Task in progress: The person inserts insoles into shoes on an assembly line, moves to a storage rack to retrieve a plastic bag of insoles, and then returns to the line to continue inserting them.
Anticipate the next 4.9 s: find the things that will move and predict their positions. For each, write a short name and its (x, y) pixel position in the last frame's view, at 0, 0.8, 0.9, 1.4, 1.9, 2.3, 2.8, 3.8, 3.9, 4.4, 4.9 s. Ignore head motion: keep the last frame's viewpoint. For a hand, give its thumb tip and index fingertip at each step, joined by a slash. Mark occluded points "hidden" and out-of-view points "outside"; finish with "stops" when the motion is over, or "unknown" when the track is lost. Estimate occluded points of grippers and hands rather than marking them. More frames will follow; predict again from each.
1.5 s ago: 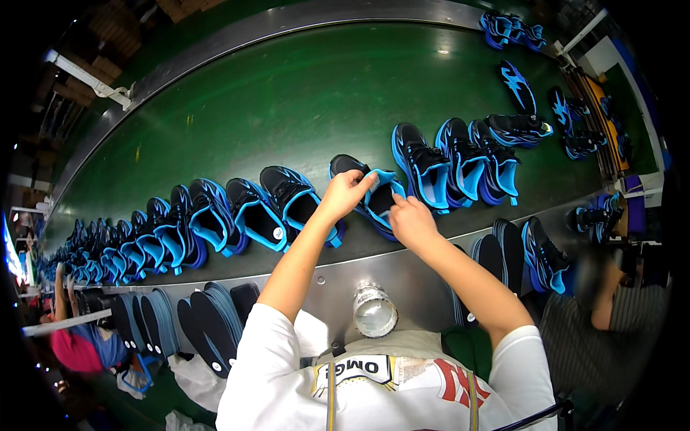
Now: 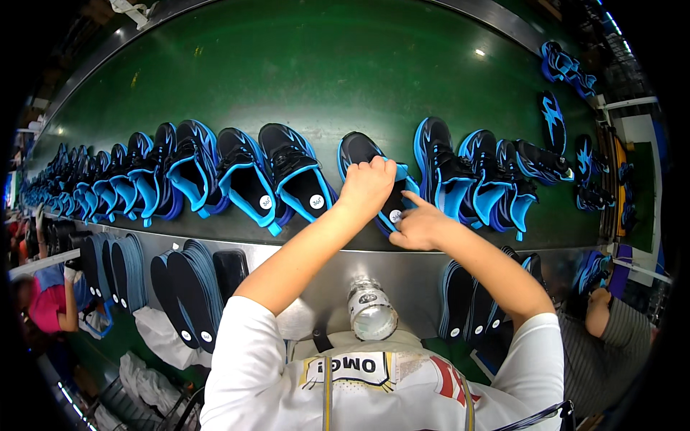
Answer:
black and blue sneaker: (372, 181) (351, 181) (354, 183) (346, 175) stops
black insole: (395, 207) (362, 202) (366, 203) (360, 200) stops
black and blue sneaker: (440, 170) (440, 170) (440, 170) (435, 174) (427, 190) (426, 190) (419, 188) (418, 190) (417, 191) (424, 187) (422, 183)
black insole: hidden hidden hidden (475, 299) (440, 225) (435, 208) (424, 203) (420, 207) (419, 206) (424, 207) (429, 207)
left hand: (384, 185)/(383, 172) (364, 158)/(357, 161) (373, 145)/(364, 155) (459, 178)/(458, 154) (453, 168)/(427, 173) (448, 173)/(426, 180) (439, 173)/(424, 181) (440, 175)/(426, 186) (444, 174)/(434, 179) (455, 199)/(453, 183) (437, 182)/(426, 166)
right hand: (396, 233)/(407, 229) (394, 256)/(401, 227) (427, 267)/(441, 247) (474, 328)/(483, 322) (453, 227)/(453, 229) (447, 236)/(452, 230) (433, 213)/(433, 211) (433, 227)/(431, 218) (431, 222)/(426, 212) (414, 202)/(406, 188) (426, 219)/(425, 208)

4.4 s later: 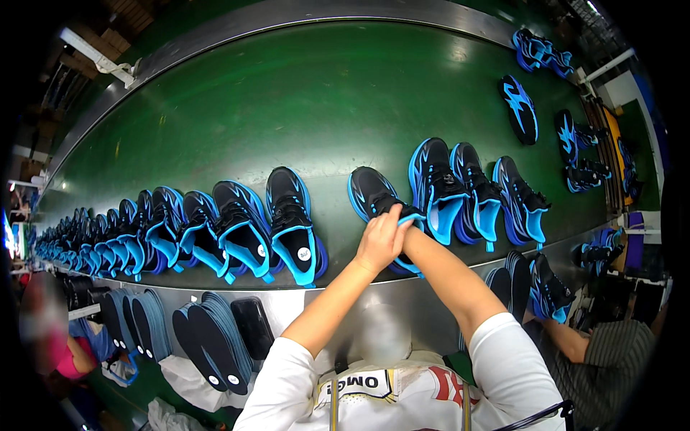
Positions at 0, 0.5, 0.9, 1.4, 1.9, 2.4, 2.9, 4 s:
black and blue sneaker: (383, 213) (379, 210) (376, 208) (366, 215) (369, 214) (383, 219) stops
black insole: (389, 233) (392, 233) (395, 233) (377, 230) (376, 221) (399, 227) (399, 227) hidden
clear glass jar: (383, 332) (383, 332) (383, 332) (383, 332) (383, 332) (396, 320) (351, 332) hidden
left hand: (406, 222)/(400, 206) (385, 208)/(372, 194) (384, 215)/(383, 205) (353, 209)/(350, 208) (341, 205)/(334, 209) (419, 332)/(413, 329) (361, 349)/(364, 329) (540, 414)/(543, 409)
right hand: (376, 230)/(367, 217) (387, 246)/(388, 235) (396, 265)/(401, 254) (397, 274)/(401, 261) (473, 238)/(480, 226) (403, 347)/(410, 305) (358, 360)/(382, 329) (477, 419)/(475, 416)

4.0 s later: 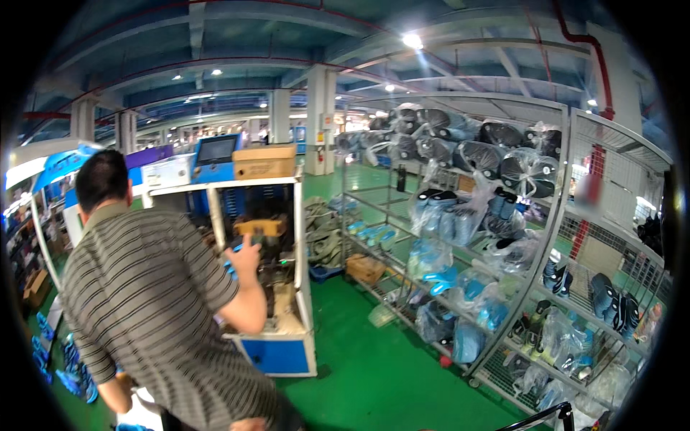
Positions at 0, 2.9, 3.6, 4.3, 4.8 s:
clear plastic bag: hidden (446, 291) outside hidden hidden
stack of black insoles: hidden (454, 273) outside hidden hidden
stack of black insoles: hidden (436, 299) outside hidden hidden
left hand: (271, 426)/(267, 418) (452, 239)/(450, 244) unknown
right hand: (368, 422)/(369, 420) (436, 295)/(460, 296) unknown

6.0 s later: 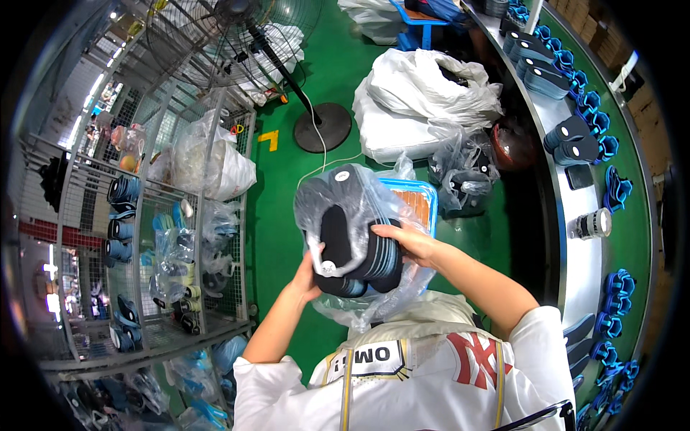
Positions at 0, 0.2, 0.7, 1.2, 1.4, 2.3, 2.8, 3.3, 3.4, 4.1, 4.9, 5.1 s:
clear plastic bag: (356, 242) (360, 243) (416, 247) (487, 252) (487, 252) (487, 252) (487, 252) hidden hidden hidden hidden hidden
stack of black insoles: (330, 239) (344, 265) (586, 262) (617, 270) (607, 318) (606, 333) (591, 331) (582, 342) (583, 344) (612, 345) stops
stack of black insoles: (369, 228) (380, 243) (541, 247) (615, 341) (616, 381) (589, 305) (604, 300) (599, 306) (595, 320) (605, 329) stops
left hand: (319, 245)/(343, 248) (319, 272)/(343, 267) (426, 350)/(426, 300) (587, 284)/(585, 274) (581, 329)/(586, 307) (571, 356)/(588, 332) (581, 331)/(588, 316) (593, 299)/(582, 308) (591, 312)/(579, 317) (611, 284)/(622, 285) (604, 308)/(608, 304) (613, 303)/(619, 302)
right hand: (376, 231)/(375, 224) (390, 255)/(391, 234) (551, 337)/(558, 230) (602, 383)/(611, 354) unknown

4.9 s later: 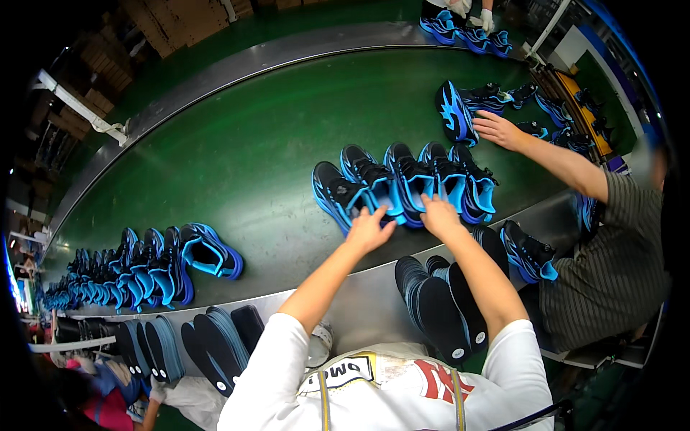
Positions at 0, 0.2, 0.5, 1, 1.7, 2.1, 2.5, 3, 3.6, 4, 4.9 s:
black and blue sneaker: (343, 197) (343, 198) (350, 205) (344, 207) (345, 207) (345, 207) (349, 210) (346, 206) (329, 224) (310, 222) (308, 217)
black and blue sneaker: (372, 183) (372, 182) (372, 182) (372, 182) (372, 182) (372, 182) (372, 182) (372, 182) (372, 182) (372, 182) (369, 199)
black insole: hidden hidden (445, 307) (379, 217) (363, 212) (363, 211) (366, 215) (367, 222) (336, 234) (313, 234) (315, 227)
black insole: hidden hidden hidden hidden hidden hidden hidden hidden hidden (499, 271) (411, 212)
left hand: (391, 226)/(382, 206) (386, 225)/(382, 208) (360, 204)/(343, 181) (340, 182)/(335, 184) (343, 186)/(336, 187) (340, 186)/(336, 200) (340, 189)/(336, 199) (346, 195)/(339, 187) (314, 218)/(310, 210) (288, 214)/(290, 206) (363, 170)/(357, 169)
right hand: (420, 217)/(422, 201) (441, 261)/(441, 244) (440, 346)/(455, 329) (402, 250)/(404, 242) (369, 233)/(371, 221) (361, 224)/(364, 223) (371, 229)/(373, 227) (368, 247)/(386, 243) (382, 277)/(370, 259) (499, 308)/(507, 297) (403, 211)/(409, 211)

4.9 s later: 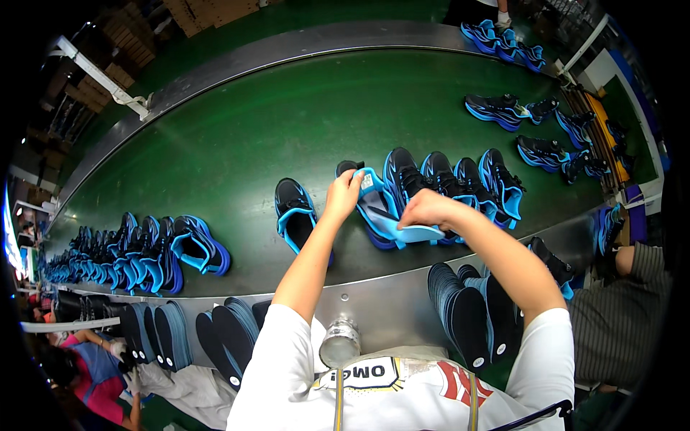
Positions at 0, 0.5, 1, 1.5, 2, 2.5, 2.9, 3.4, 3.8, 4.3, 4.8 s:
black and blue sneaker: (368, 205) (367, 209) (366, 209) (366, 213) (367, 209) (368, 223) (346, 218) stops
black and blue sneaker: (408, 181) (408, 181) (408, 181) (408, 181) (408, 181) (408, 181) (408, 181) (408, 181) (415, 193) (405, 208) (406, 202)
black insole: (408, 227) (380, 219) (376, 219) (375, 222) (381, 226) (383, 240) (354, 225) stops
black insole: hidden hidden hidden hidden hidden hidden hidden hidden (500, 309) (461, 227) (431, 217)
left hand: (364, 174)/(358, 172) (370, 191)/(361, 188) (362, 194)/(361, 198) (362, 197)/(360, 195) (369, 209)/(362, 192) (367, 235)/(362, 225) (331, 210)/(327, 203) (321, 173)/(317, 181) (418, 197)/(408, 181) (404, 187)/(400, 202) (399, 189)/(396, 206)
right hand: (399, 227)/(405, 228) (387, 240)/(394, 231) (377, 225)/(379, 225) (380, 232)/(380, 227) (386, 255)/(391, 240) (404, 279)/(402, 273) (421, 256)/(423, 235) (477, 229)/(479, 212) (492, 344)/(509, 334) (478, 265)/(482, 251) (438, 238)/(438, 236)

